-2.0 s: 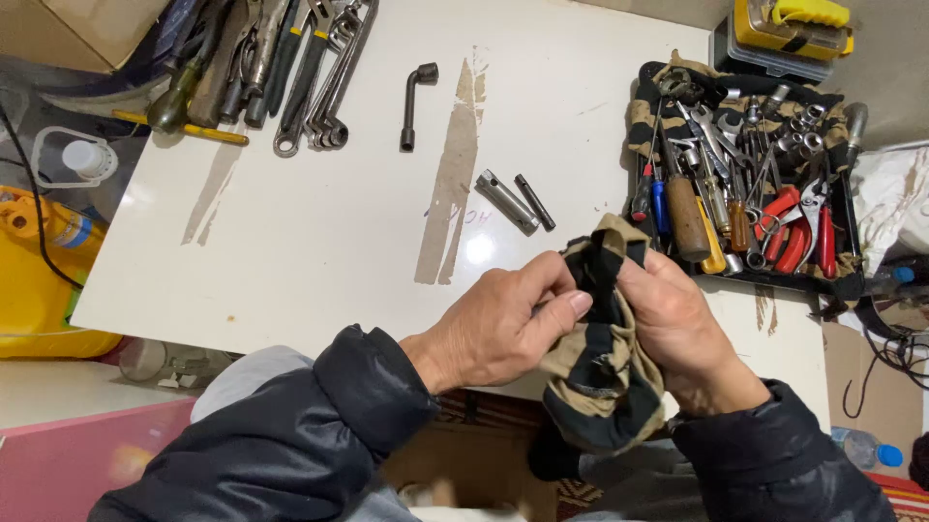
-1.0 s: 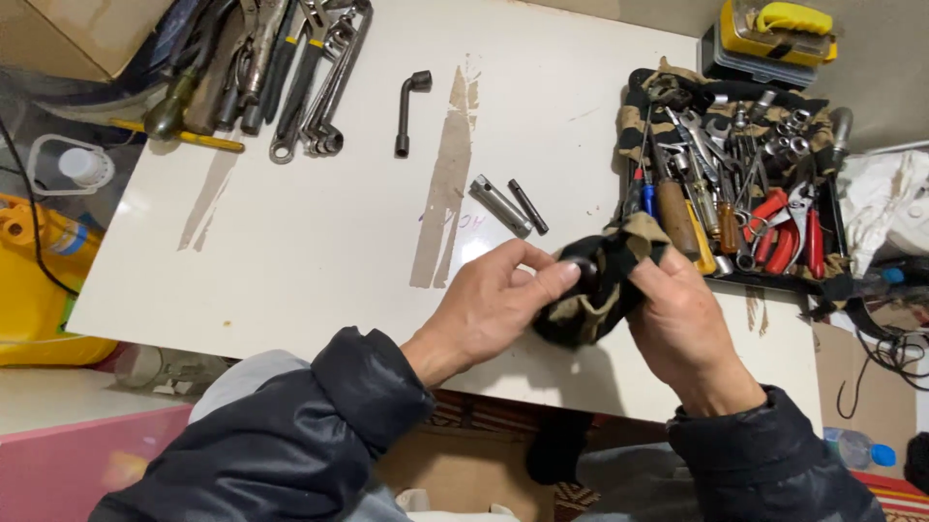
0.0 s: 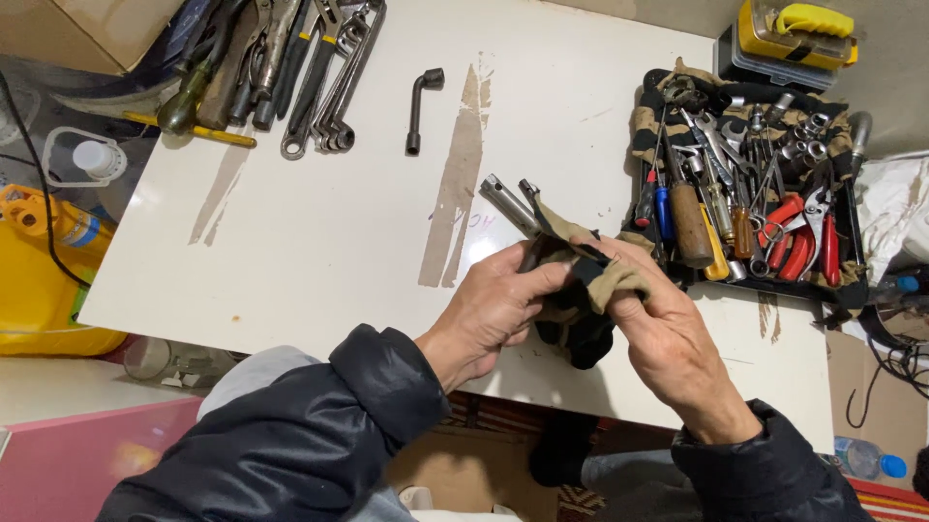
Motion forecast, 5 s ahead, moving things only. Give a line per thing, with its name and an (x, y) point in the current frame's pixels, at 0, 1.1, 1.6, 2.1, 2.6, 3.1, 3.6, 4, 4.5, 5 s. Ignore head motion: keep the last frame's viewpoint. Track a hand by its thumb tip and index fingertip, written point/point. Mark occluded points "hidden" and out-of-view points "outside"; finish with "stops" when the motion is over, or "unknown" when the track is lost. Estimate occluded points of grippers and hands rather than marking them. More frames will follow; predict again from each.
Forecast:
black and tan striped cloth: (592, 287) (572, 291) (588, 243) (613, 216) (584, 292) (557, 321) (603, 268) (562, 296) (566, 273) (549, 311)
L-shaped metal socket wrench: (530, 261) (497, 192) (427, 144) (402, 132) (437, 186) (503, 256) (527, 261) hidden hidden hidden
left hand: (576, 266)/(563, 271) (532, 212)/(539, 202) (461, 153)/(473, 144) (431, 143)/(441, 137) (472, 206)/(478, 204) (515, 248)/(518, 270) (523, 256)/(530, 285) (528, 276)/(530, 299) (525, 274)/(535, 285) (515, 274)/(519, 287)
right hand: (610, 274)/(576, 274) (585, 339)/(610, 335) (676, 303)/(647, 300) (802, 242)/(752, 226) (679, 288)/(676, 294) (556, 364)/(558, 308) (619, 275)/(617, 246) (563, 292)/(557, 254) (553, 283)/(562, 242) (541, 279)/(538, 263)

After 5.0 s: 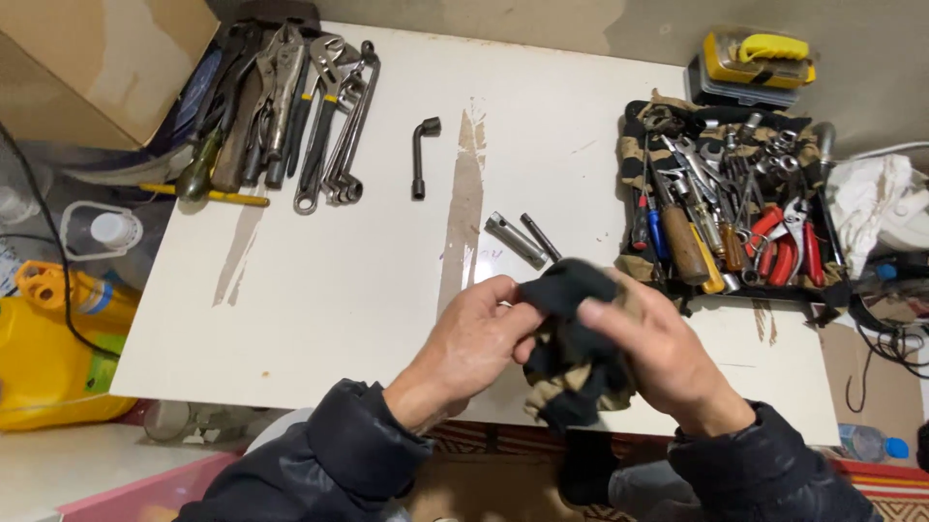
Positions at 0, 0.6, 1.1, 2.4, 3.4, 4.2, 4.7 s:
black and tan striped cloth: (573, 345) (568, 348) (590, 359) (619, 355) (597, 282) (614, 273) (611, 272)
left hand: (537, 313)/(541, 322) (538, 321)/(535, 332) (559, 317)/(547, 329) (602, 320)/(582, 329) (572, 292)/(580, 313) (604, 295)/(602, 318) (594, 307)/(595, 327)
right hand: (563, 317)/(557, 301) (570, 313)/(559, 298) (594, 308)/(589, 306) (620, 309)/(631, 313) (598, 294)/(610, 245) (618, 259)/(612, 239) (592, 275)/(606, 263)

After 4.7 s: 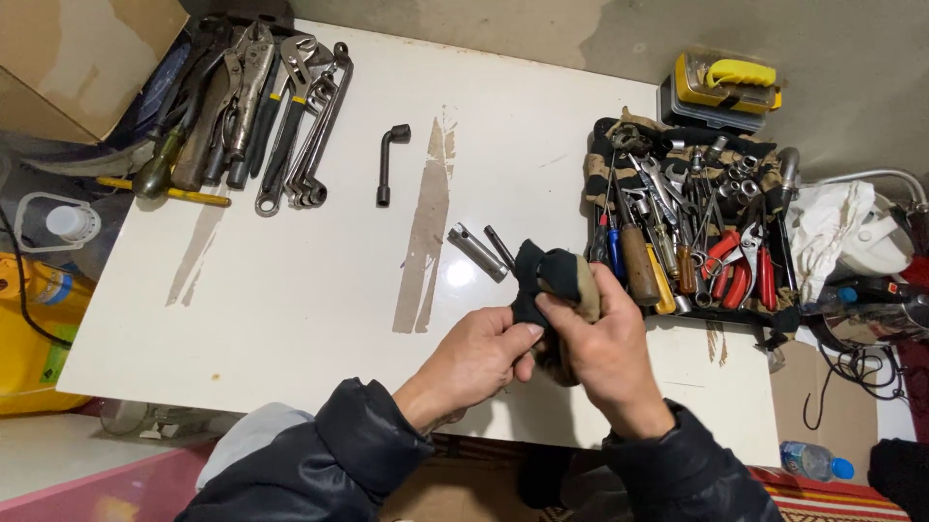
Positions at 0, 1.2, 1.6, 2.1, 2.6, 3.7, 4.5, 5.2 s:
black and tan striped cloth: (555, 294) (557, 294) (560, 325) (558, 299) (574, 323) (547, 292) (566, 319) (564, 312)
left hand: (537, 327)/(537, 346) (533, 315)/(530, 349) (535, 327)/(518, 358) (543, 341)/(541, 367) (544, 333)/(524, 356) (538, 334)/(532, 364) (533, 306)/(530, 350) (534, 312)/(541, 352)
right hand: (536, 296)/(551, 285) (551, 295)/(559, 268) (557, 291)/(550, 278) (545, 301)/(556, 303) (570, 313)/(550, 285) (529, 306)/(565, 319) (571, 298)/(565, 288) (550, 307)/(549, 294)

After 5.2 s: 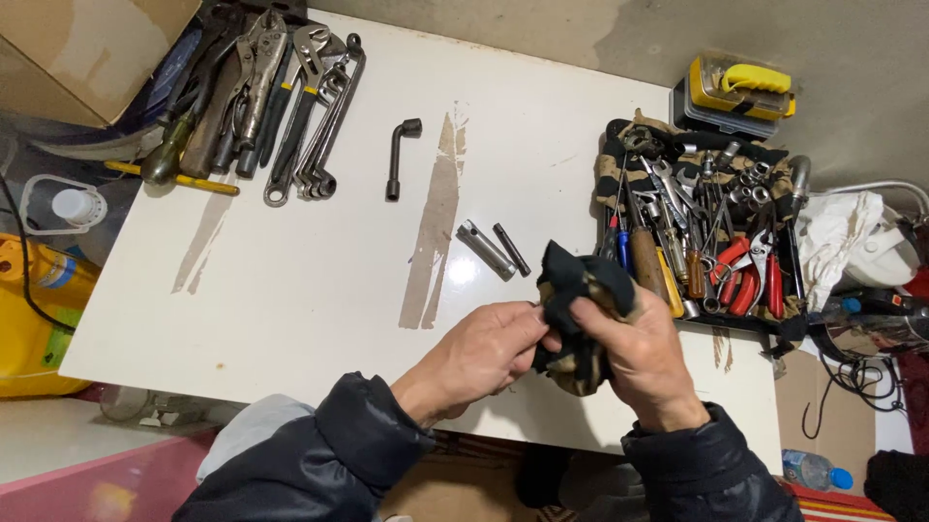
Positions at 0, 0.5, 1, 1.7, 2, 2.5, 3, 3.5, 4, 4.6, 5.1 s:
black and tan striped cloth: (578, 312) (587, 329) (572, 324) (562, 344) (583, 337) (599, 319) (572, 303) (601, 277) (580, 339) (569, 346) (569, 314)
L-shaped metal socket wrench: hidden hidden hidden (544, 298) (551, 308) (529, 287) (517, 312) (514, 300) (534, 309) stops
left hand: (547, 311)/(552, 351) (557, 318)/(549, 365) (536, 313)/(535, 348) (530, 297)/(546, 312) (549, 316)/(560, 338) (530, 291)/(537, 317) (534, 310)/(530, 336) (523, 303)/(519, 327) (538, 310)/(530, 339) stops
right hand: (563, 306)/(563, 294) (598, 314)/(596, 295) (558, 302)/(563, 287) (556, 309)/(554, 276) (561, 305)/(565, 276) (630, 263)/(611, 242) (557, 305)/(568, 294) (611, 271)/(605, 265) (586, 282)/(580, 285) (566, 295)/(570, 297) (575, 319)/(571, 304)

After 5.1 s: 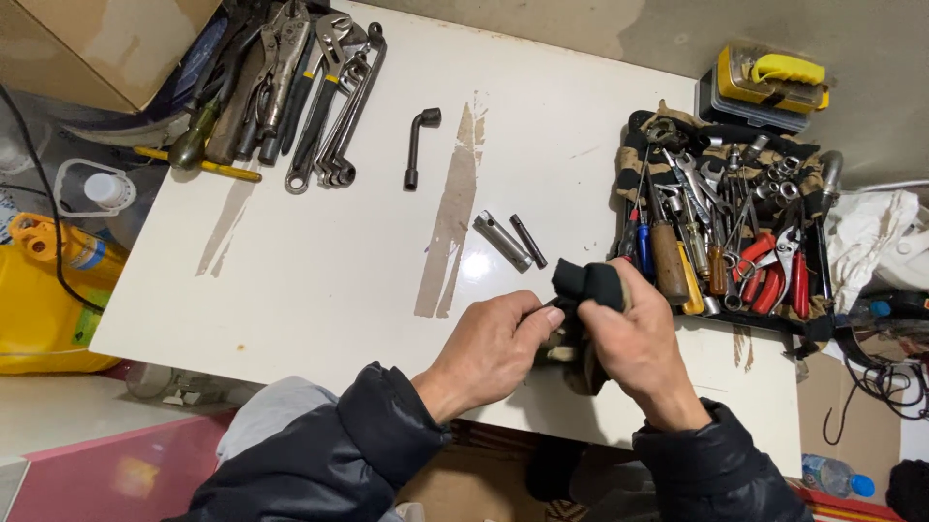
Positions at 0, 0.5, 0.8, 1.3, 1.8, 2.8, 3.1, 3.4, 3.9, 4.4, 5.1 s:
black and tan striped cloth: (585, 307) (606, 300) (589, 302) (568, 331) (580, 360) (578, 339) (587, 331) (597, 305) (583, 386) (557, 343) (604, 317)
L-shaped metal socket wrench: (549, 306) (531, 261) (551, 282) (557, 288) hidden hidden (544, 300) (539, 289) (560, 299) (555, 298) (549, 296)
left hand: (551, 308)/(542, 337) (526, 270)/(536, 293) (559, 303)/(559, 309) (542, 329)/(534, 336) (538, 309)/(567, 290) (548, 316)/(543, 322) (531, 287)/(525, 313) (524, 278)/(521, 310) (550, 306)/(550, 316) (541, 315)/(529, 337) (532, 299)/(535, 305)
right hand: (591, 312)/(587, 298) (642, 252)/(616, 242) (596, 266)/(574, 278) (558, 306)/(565, 308) (560, 347)/(561, 331) (562, 345)/(572, 338) (566, 342)/(577, 316) (577, 313)/(585, 263) (564, 348)/(570, 340) (578, 382)/(564, 331) (602, 293)/(609, 282)

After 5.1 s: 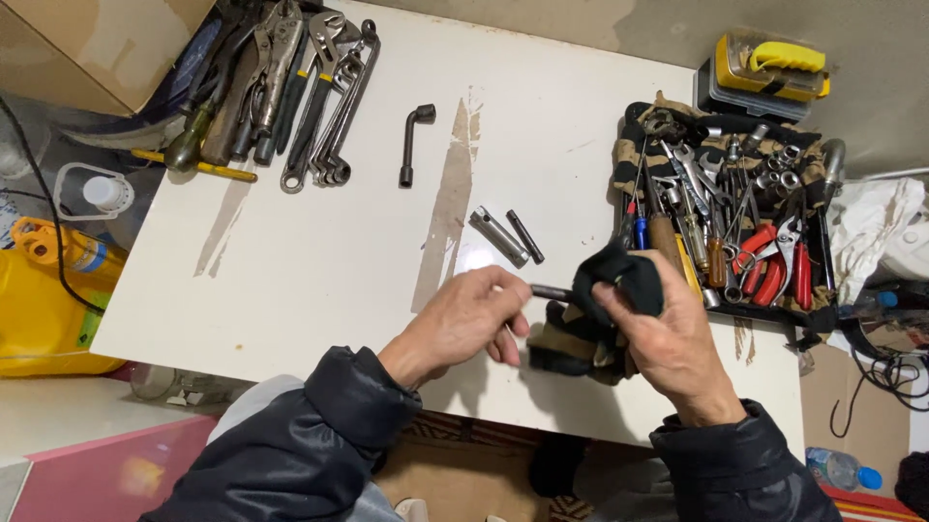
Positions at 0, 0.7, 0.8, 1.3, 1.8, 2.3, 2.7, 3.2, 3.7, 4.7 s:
black and tan striped cloth: (598, 312) (599, 283) (615, 286) (611, 305) (609, 295) (609, 295) (592, 341) (587, 348) (603, 295) (588, 332)
L-shaped metal socket wrench: (543, 291) (553, 311) (563, 304) (563, 302) (560, 313) (557, 316) (563, 320) (570, 326) (565, 325) (568, 314)
left hand: (525, 295)/(529, 300) (557, 337)/(569, 346) (554, 335)/(571, 337) (551, 310)/(563, 321) (558, 325)/(563, 317) (547, 310)/(564, 334) (557, 329)/(554, 321) (567, 339)/(556, 330) (553, 318)/(557, 347) (564, 312)/(553, 323)
right hand: (596, 287)/(603, 276) (605, 260)/(610, 246) (632, 236)/(619, 245) (635, 247)/(621, 257) (608, 266)/(609, 263) (607, 273)/(613, 269) (591, 270)/(601, 289) (575, 273)/(587, 294) (595, 279)/(603, 275) (594, 265)/(595, 289)

